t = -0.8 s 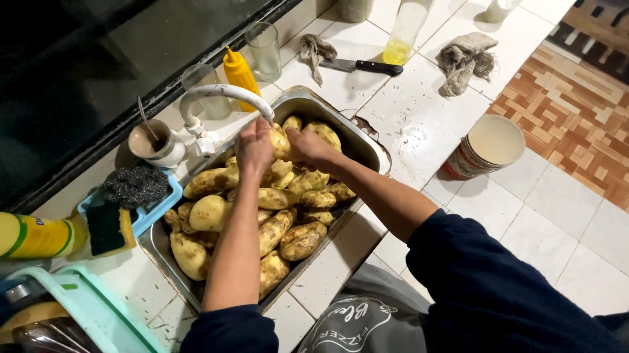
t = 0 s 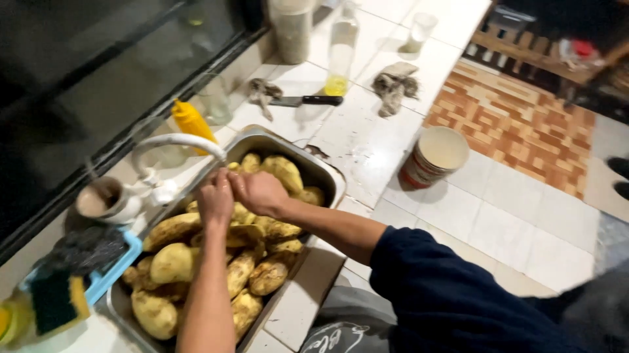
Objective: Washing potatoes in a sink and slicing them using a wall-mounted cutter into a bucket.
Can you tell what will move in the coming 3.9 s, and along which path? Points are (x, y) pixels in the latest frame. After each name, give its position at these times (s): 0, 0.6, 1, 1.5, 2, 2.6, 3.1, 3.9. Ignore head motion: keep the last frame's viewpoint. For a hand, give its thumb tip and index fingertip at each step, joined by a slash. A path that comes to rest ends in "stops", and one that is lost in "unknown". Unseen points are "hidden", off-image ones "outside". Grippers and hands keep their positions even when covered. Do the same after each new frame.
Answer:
small peeled yellow potato: (234, 184) (242, 189) (249, 186) (253, 184) (199, 207) (212, 285) outside hidden
left hand: (222, 167)/(227, 174) (230, 192)/(233, 188) (267, 184)/(255, 185) (271, 174)/(249, 177) (221, 209)/(193, 204) (212, 287)/(190, 272) outside unknown
right hand: (232, 174)/(233, 182) (253, 178)/(251, 200) (265, 182)/(261, 192) (273, 179)/(276, 203) (264, 179)/(274, 196) (264, 223)/(257, 208) outside unknown

